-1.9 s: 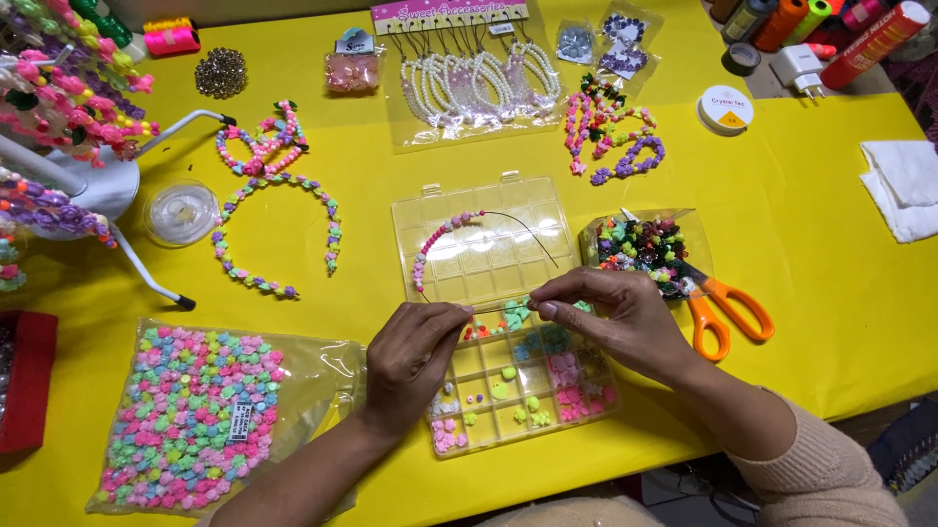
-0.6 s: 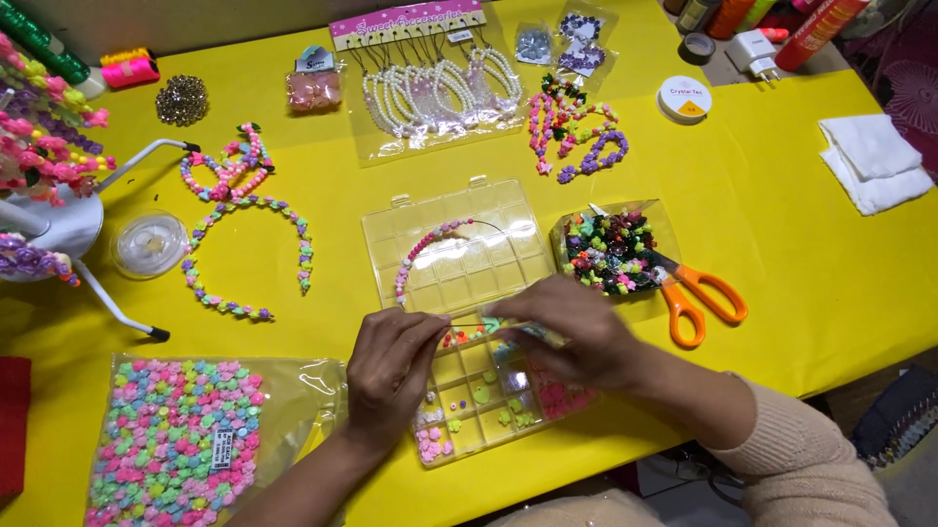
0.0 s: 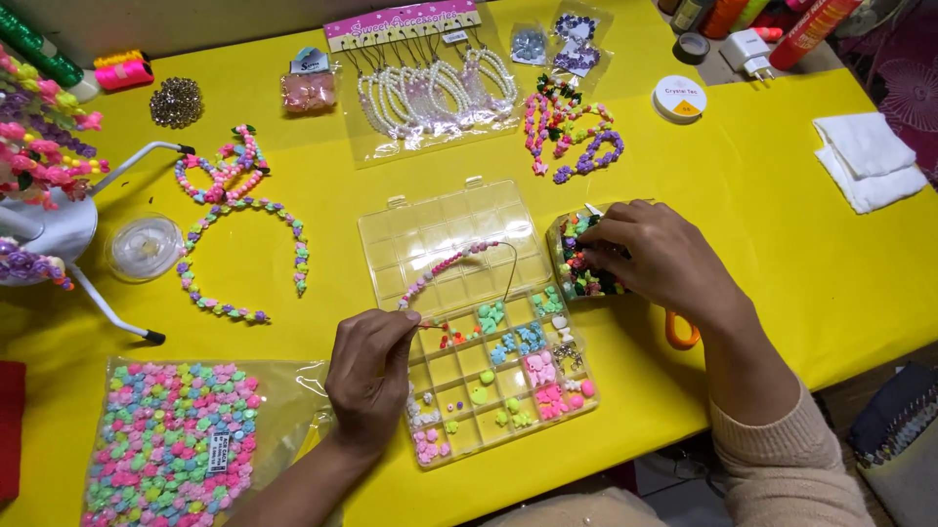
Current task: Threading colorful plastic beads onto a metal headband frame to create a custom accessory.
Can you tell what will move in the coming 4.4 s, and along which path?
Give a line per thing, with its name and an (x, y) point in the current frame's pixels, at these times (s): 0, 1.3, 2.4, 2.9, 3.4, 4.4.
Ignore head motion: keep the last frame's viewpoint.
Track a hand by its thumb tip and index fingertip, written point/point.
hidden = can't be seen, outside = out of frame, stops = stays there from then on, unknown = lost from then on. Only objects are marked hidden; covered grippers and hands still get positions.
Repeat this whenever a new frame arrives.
thin metal headband with pink beads: (456, 256) (430, 245) (431, 242) (437, 253) (436, 255) (458, 338)
small white bead: hidden hidden (529, 293) (535, 273) (542, 273) (556, 273)
left hand: (417, 331)/(414, 320) (435, 347)/(444, 330) (435, 344)/(444, 329) (434, 348)/(439, 334) (432, 349)/(440, 335) (414, 341)/(417, 317)
right hand: (584, 255)/(584, 242) (540, 299)/(533, 285) (532, 302)/(523, 279) (545, 279)/(540, 261) (541, 305)/(536, 298) (562, 284)/(558, 268)

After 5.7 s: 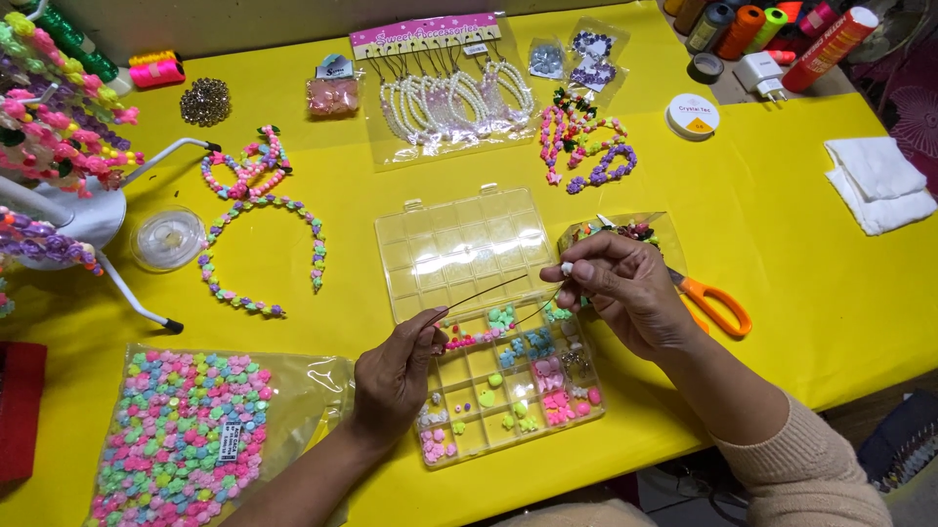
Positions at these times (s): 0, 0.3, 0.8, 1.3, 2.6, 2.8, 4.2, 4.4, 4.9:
thin metal headband with pink beads: (472, 340) (473, 341) (473, 341) (474, 341) (472, 257) (470, 251) (466, 247) (470, 253) (473, 253)
left hand: (430, 340)/(437, 312) (431, 341)/(437, 311) (432, 341)/(439, 313) (431, 341)/(438, 313) (409, 311)/(429, 287) (401, 318)/(434, 295) (416, 309)/(411, 298) (413, 313)/(421, 307) (425, 328)/(438, 318)
right hand: (578, 273)/(568, 260) (578, 275)/(574, 264) (579, 272)/(571, 262) (584, 275)/(571, 263) (551, 290)/(529, 286) (540, 293)/(527, 284) (546, 286)/(522, 278) (546, 286)/(524, 273) (552, 297)/(528, 284)

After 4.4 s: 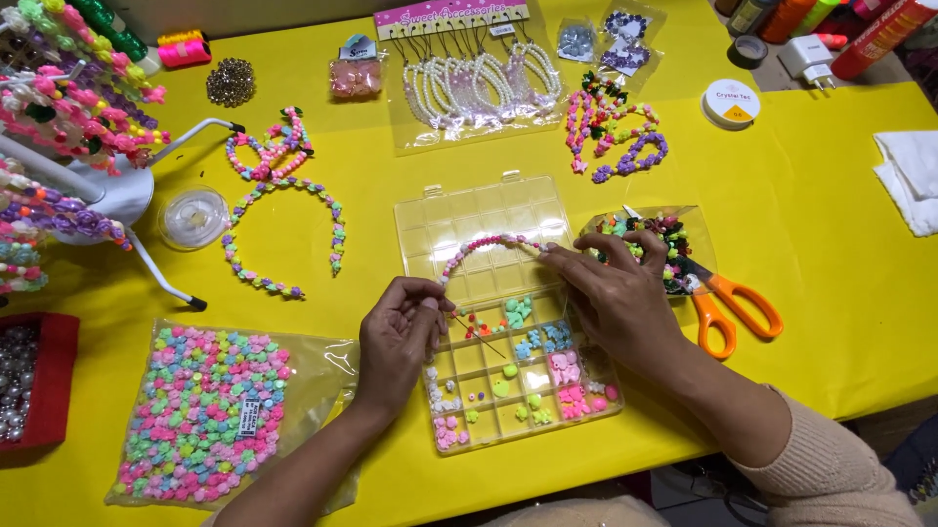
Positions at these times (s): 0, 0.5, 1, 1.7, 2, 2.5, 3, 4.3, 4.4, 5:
left hand: (432, 299)/(440, 293) (443, 315)/(456, 305) (466, 335)/(473, 326) (488, 354)/(488, 336) (494, 362)/(498, 349) (488, 339)/(488, 328) (485, 337)/(490, 332) (491, 338)/(495, 334) stops
right hand: (568, 277)/(546, 263) (574, 288)/(549, 275) (662, 229)/(664, 222) (633, 264)/(640, 259) (633, 260)/(635, 258) (549, 334)/(552, 323) (529, 345)/(524, 340) (525, 345)/(518, 336) stops

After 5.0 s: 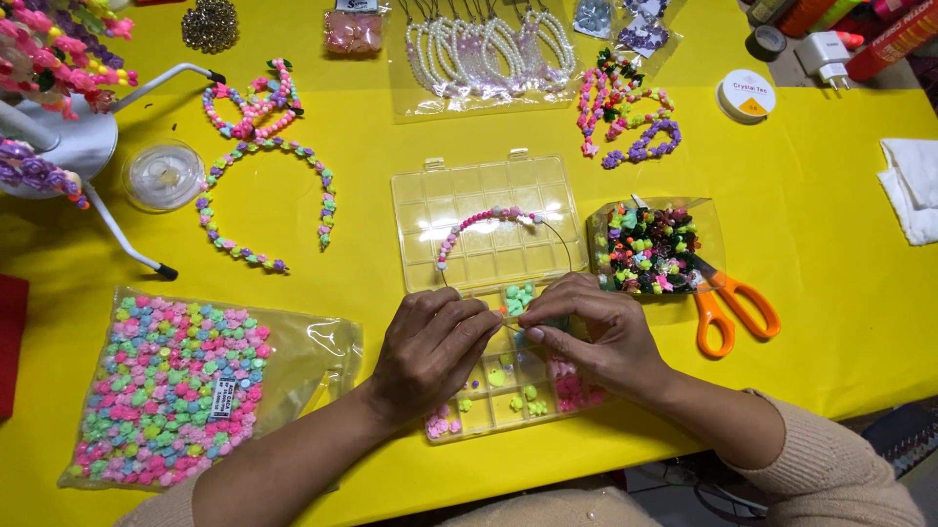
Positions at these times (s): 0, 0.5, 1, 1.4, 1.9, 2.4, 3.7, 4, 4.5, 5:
left hand: (493, 328)/(500, 321) (493, 325)/(499, 320) (493, 326)/(498, 321) (492, 324)/(497, 322) (491, 329)/(501, 324) (464, 293)/(473, 287) (443, 280)/(447, 265) (441, 279)/(445, 265) (432, 272)/(437, 264) (429, 269)/(431, 258)
right hand: (528, 331)/(519, 320) (524, 335)/(521, 325) (525, 340)/(520, 330) (531, 326)/(515, 330) (520, 322)/(512, 327) (530, 318)/(524, 322) (656, 261)/(625, 250) (671, 251)/(647, 234) (676, 220)/(673, 210) (692, 242)/(669, 239)

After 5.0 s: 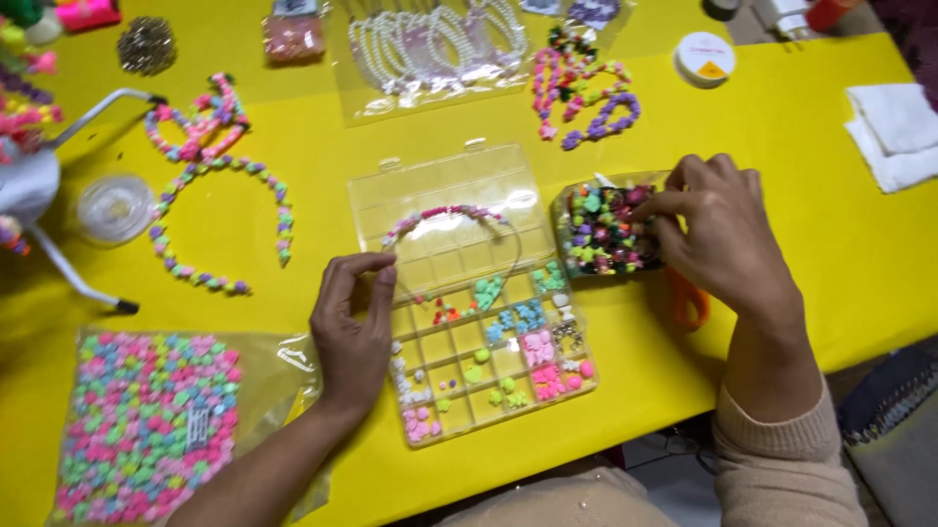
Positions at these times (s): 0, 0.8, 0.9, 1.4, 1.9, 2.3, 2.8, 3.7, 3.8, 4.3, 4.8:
thin metal headband with pink beads: (440, 211) (445, 208) (444, 207) (441, 198) (435, 197) (428, 203) (428, 201) (450, 215) (452, 214) (459, 210) (469, 204)
small pale pink bead: hidden hidden hidden hidden (527, 309) (466, 339) (448, 321) (450, 321) (448, 322) (455, 327) (460, 324)
left hand: (390, 273)/(392, 262) (390, 275)/(394, 264) (390, 275)/(394, 264) (381, 282)/(391, 268) (386, 301)/(394, 271) (469, 349)/(467, 339) (442, 324)/(454, 322) (441, 322)/(457, 320) (442, 322)/(458, 320) (452, 328)/(456, 325) (458, 330)/(456, 326)
right hand: (658, 215)/(636, 214) (641, 218)/(636, 208) (640, 213)/(642, 205) (634, 216)/(640, 212) (528, 318)/(527, 312) (482, 354)/(470, 339) (501, 307)/(470, 304) (484, 316)/(473, 320) stops

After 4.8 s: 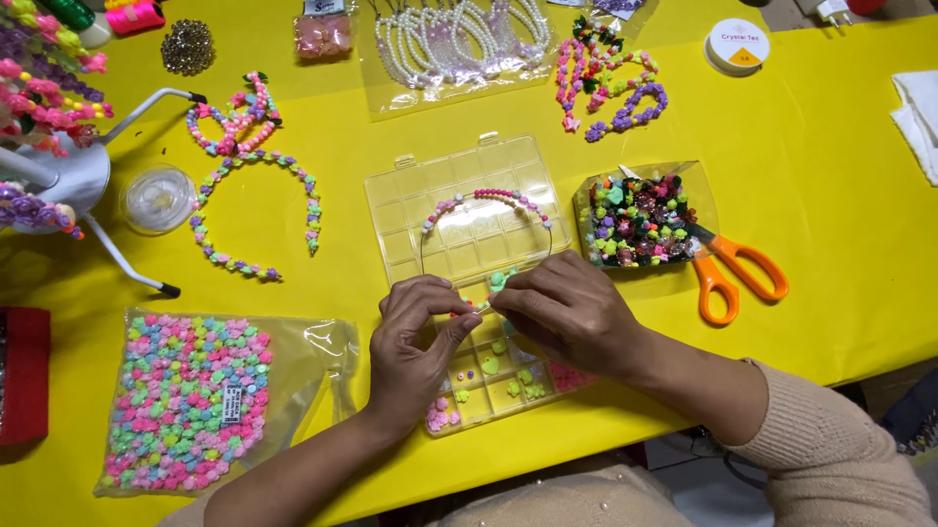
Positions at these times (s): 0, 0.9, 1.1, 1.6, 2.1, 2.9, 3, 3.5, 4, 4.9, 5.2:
thin metal headband with pink beads: (488, 193) (528, 302) (507, 265) (488, 263) (483, 261) (487, 259) (489, 261) (493, 268) (493, 267) (493, 270) (486, 272)
left hand: (476, 318)/(473, 314) (437, 254)/(432, 204) (419, 247)/(446, 219) (417, 244)/(426, 233) (412, 242)/(417, 232) (418, 246)/(418, 239) (417, 247)/(418, 241) (417, 252)/(422, 246) (422, 249)/(425, 239) (423, 248)/(425, 228) (420, 247)/(426, 227)
right hand: (503, 301)/(489, 304) (564, 191)/(538, 180) (550, 162)/(527, 151) (547, 196)/(529, 187) (567, 184)/(555, 178) (568, 377)/(571, 363) (555, 412)/(569, 389) (602, 305)/(593, 295) (662, 198)/(663, 183) (582, 186)/(578, 163) (453, 213)/(437, 192)

